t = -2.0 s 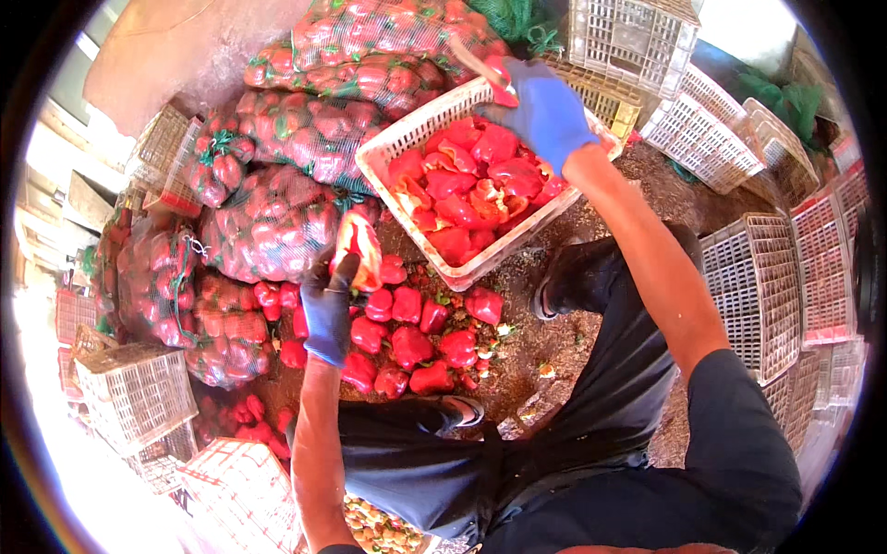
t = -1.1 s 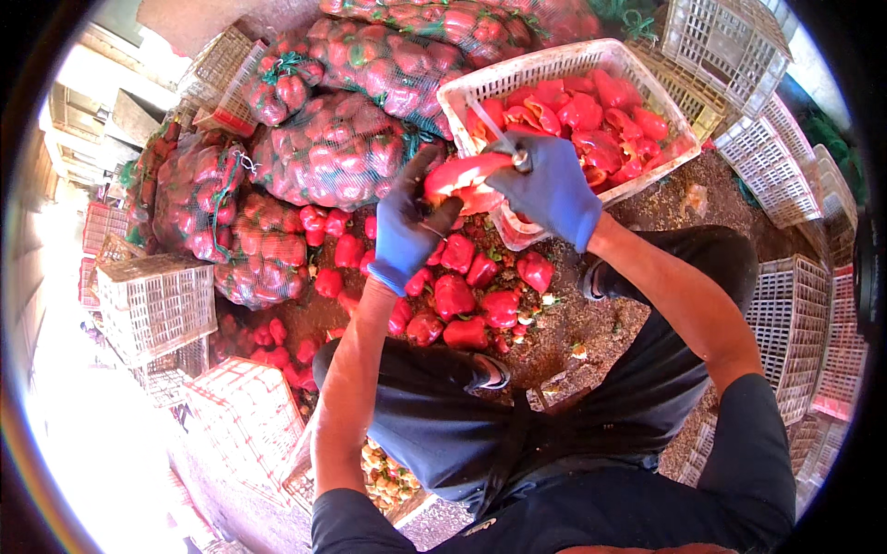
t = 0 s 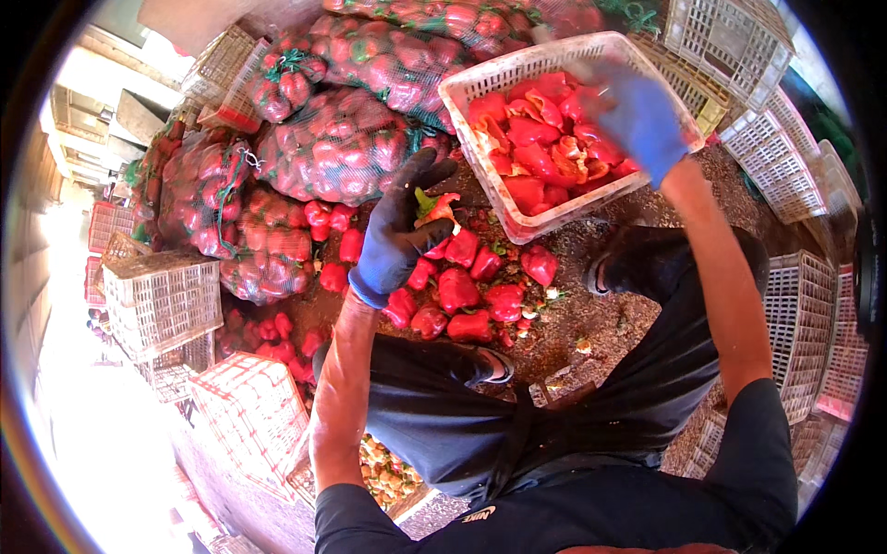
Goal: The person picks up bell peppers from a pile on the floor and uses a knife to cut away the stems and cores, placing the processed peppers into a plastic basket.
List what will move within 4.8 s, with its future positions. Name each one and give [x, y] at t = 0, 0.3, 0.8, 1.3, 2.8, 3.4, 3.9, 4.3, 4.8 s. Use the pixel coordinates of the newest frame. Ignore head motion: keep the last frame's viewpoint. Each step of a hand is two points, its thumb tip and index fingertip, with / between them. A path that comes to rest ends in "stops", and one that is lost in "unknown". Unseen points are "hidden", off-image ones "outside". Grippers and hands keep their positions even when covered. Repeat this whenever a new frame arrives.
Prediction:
curved knife: [571, 66] [469, 185] [486, 152] [599, 85] [570, 84] [461, 259] [476, 239] [443, 220] [480, 183]
red bell pepper: [438, 211] [459, 209] [451, 213] [279, 331] hidden hidden hidden hidden hidden
red bell pepper: [538, 263] [538, 263] [538, 263] [538, 263] [549, 252] [424, 250] [385, 250] [429, 257] [461, 277]
left hand: [453, 228]/[429, 153] [483, 234]/[470, 167] [481, 223]/[465, 169] [305, 326]/[287, 306] [555, 283]/[532, 230] [461, 274]/[397, 230] [387, 262]/[359, 238] [431, 272]/[412, 232] [444, 281]/[437, 226]
right hand: [579, 107]/[582, 83] [481, 218]/[481, 195] [470, 207]/[471, 202] [590, 95]/[597, 83] [559, 121]/[565, 121] [478, 286]/[495, 266] [495, 258]/[498, 249] [459, 277]/[443, 209] [479, 251]/[472, 243]

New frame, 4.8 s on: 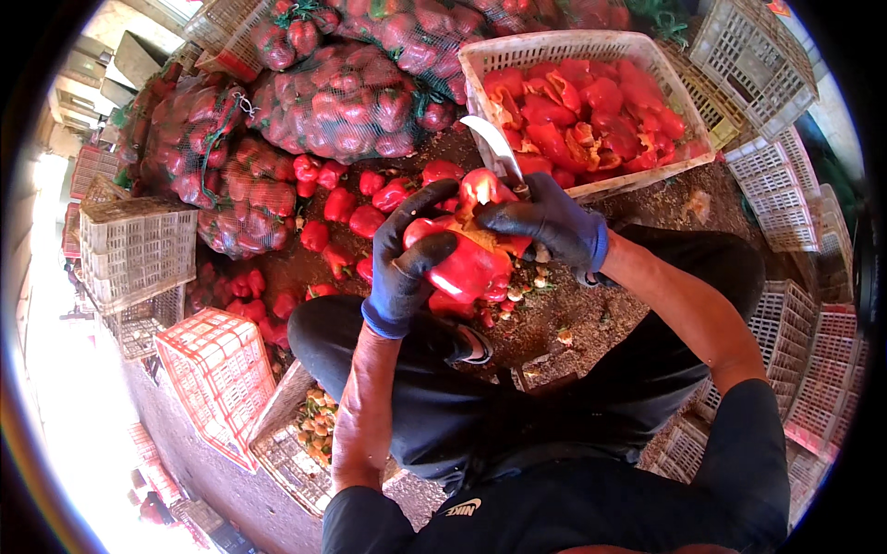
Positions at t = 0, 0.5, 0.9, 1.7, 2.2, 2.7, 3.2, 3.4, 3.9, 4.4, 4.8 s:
curved knife: [499, 148] [502, 140] [537, 110] [472, 176] [468, 189] [530, 119] [513, 127] [526, 151] [543, 113] [688, 107] [731, 85]
red bell pepper: [468, 242] [451, 216] [459, 200] [475, 226] [468, 212] [500, 184] [484, 186] [490, 188] [523, 159] [661, 123] hidden
left hand: [449, 245]/[447, 186] [398, 208]/[427, 184] [438, 218]/[436, 187] [489, 241]/[450, 177] [476, 211]/[466, 201] [492, 222]/[477, 198] [467, 217]/[460, 195] [476, 220]/[471, 196] [426, 194]/[416, 182] [386, 197]/[369, 176] [237, 331]/[221, 316]
right hand: [490, 218]/[479, 210] [482, 211]/[483, 209] [523, 170]/[519, 179] [472, 236]/[470, 200] [484, 218]/[497, 193] [516, 161]/[534, 159] [501, 170]/[518, 156] [504, 190]/[503, 168] [537, 150]/[545, 138] [681, 123]/[690, 120] [696, 81]/[691, 75]

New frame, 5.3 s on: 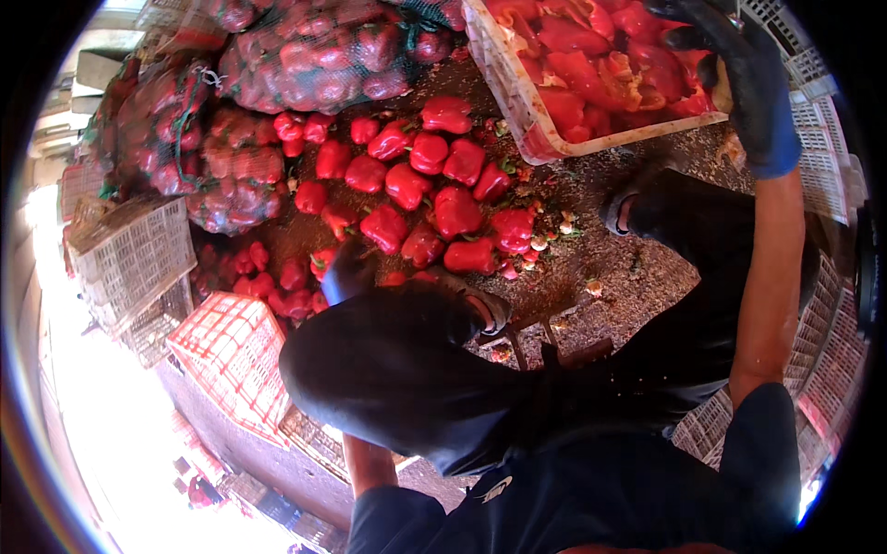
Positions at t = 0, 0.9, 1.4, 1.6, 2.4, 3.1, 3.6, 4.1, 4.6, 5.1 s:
curved knife: [735, 19] [595, 23] [559, 38] [523, 112] [428, 123] [523, 30] [515, 53] [556, 15] [512, 66] [627, 10]
red bell pepper: [456, 212] [487, 232] [466, 217] [412, 180] [350, 120] [358, 113] [468, 111] [475, 115] [458, 106] [496, 72]
left hand: [390, 276]/[369, 256] [492, 232]/[475, 203] [472, 231]/[458, 205] [409, 191]/[396, 153] [323, 131]/[298, 82] [293, 112]/[335, 78] [474, 141]/[451, 81] [439, 189]/[457, 154] [458, 110]/[456, 100] [418, 110]/[421, 86]
right hand: [712, 28]/outside [562, 49]/[547, 47] [538, 76]/[532, 82] [496, 128]/[501, 134] [423, 167]/[444, 199] [483, 110]/[480, 83] [486, 112]/[503, 83] [506, 92]/[511, 86] [476, 119]/[499, 95] [571, 47]/[571, 58]

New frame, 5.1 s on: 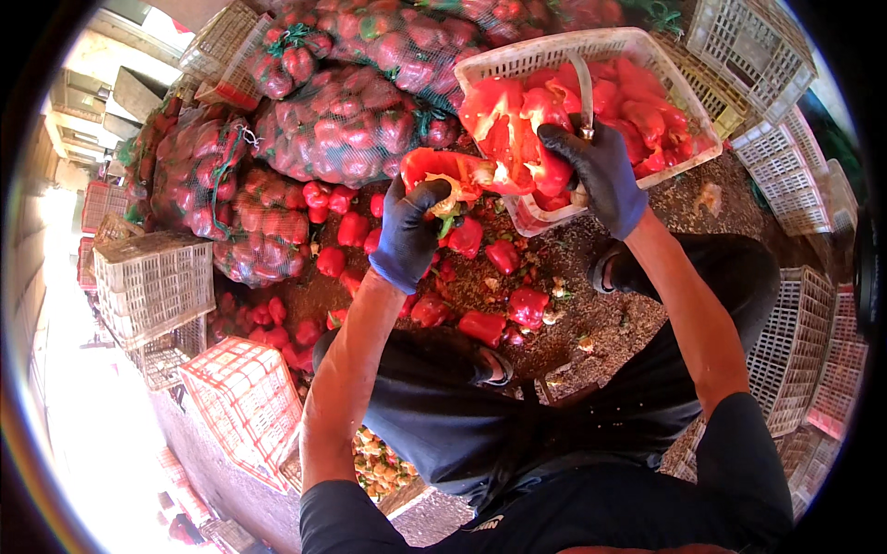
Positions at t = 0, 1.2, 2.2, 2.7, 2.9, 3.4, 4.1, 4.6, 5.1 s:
curved knife: [585, 97] [493, 154] [597, 91] [632, 152] [625, 157] [633, 110] [510, 214] [490, 191] [453, 218]
red bell pepper: [492, 155] [473, 200] [592, 103] [575, 137] [575, 137] hidden hidden hidden hidden
red bell pepper: [527, 306] [527, 306] [527, 306] [527, 306] [527, 306] [535, 299] [422, 199] [425, 213] [395, 214]
left hand: [439, 182]/[442, 164] [491, 222]/[451, 129] [327, 154]/[331, 143] [269, 374]/[269, 368] [272, 324]/[260, 307] [548, 319]/[512, 281] [464, 253]/[371, 159] [447, 234]/[391, 173] [457, 235]/[352, 174]
right hand: [544, 133]/[547, 140] [494, 201]/[491, 170] [588, 123]/[600, 114] [614, 77]/[608, 77] [597, 81]/[588, 73] [608, 106]/[593, 104] [493, 186]/[470, 185] [474, 225]/[468, 187] [470, 252]/[453, 191]

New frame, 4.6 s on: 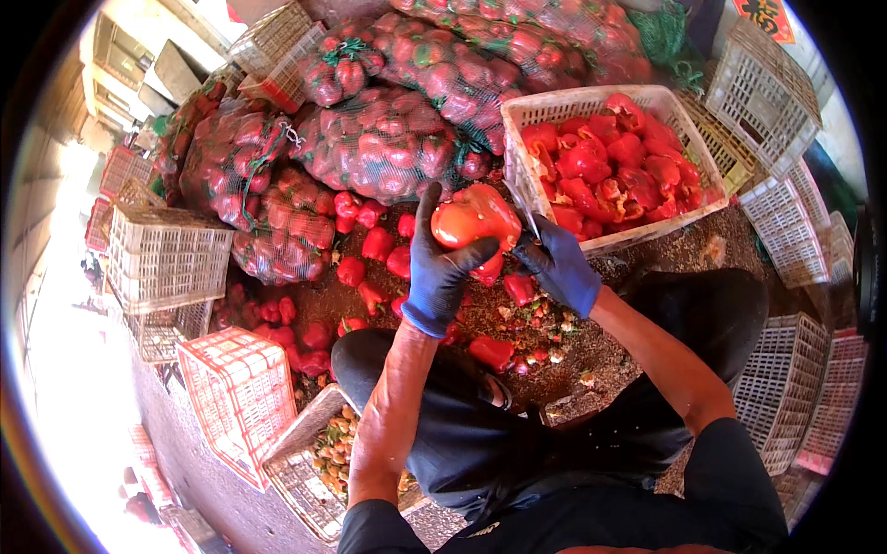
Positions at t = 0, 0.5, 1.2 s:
curved knife: [527, 215] [494, 232] [530, 197]
left hand: [490, 244]/[441, 187] [497, 247]/[417, 177] [442, 233]/[435, 193]
right hand: [511, 241]/[507, 210] [506, 263]/[498, 209] [508, 246]/[508, 199]

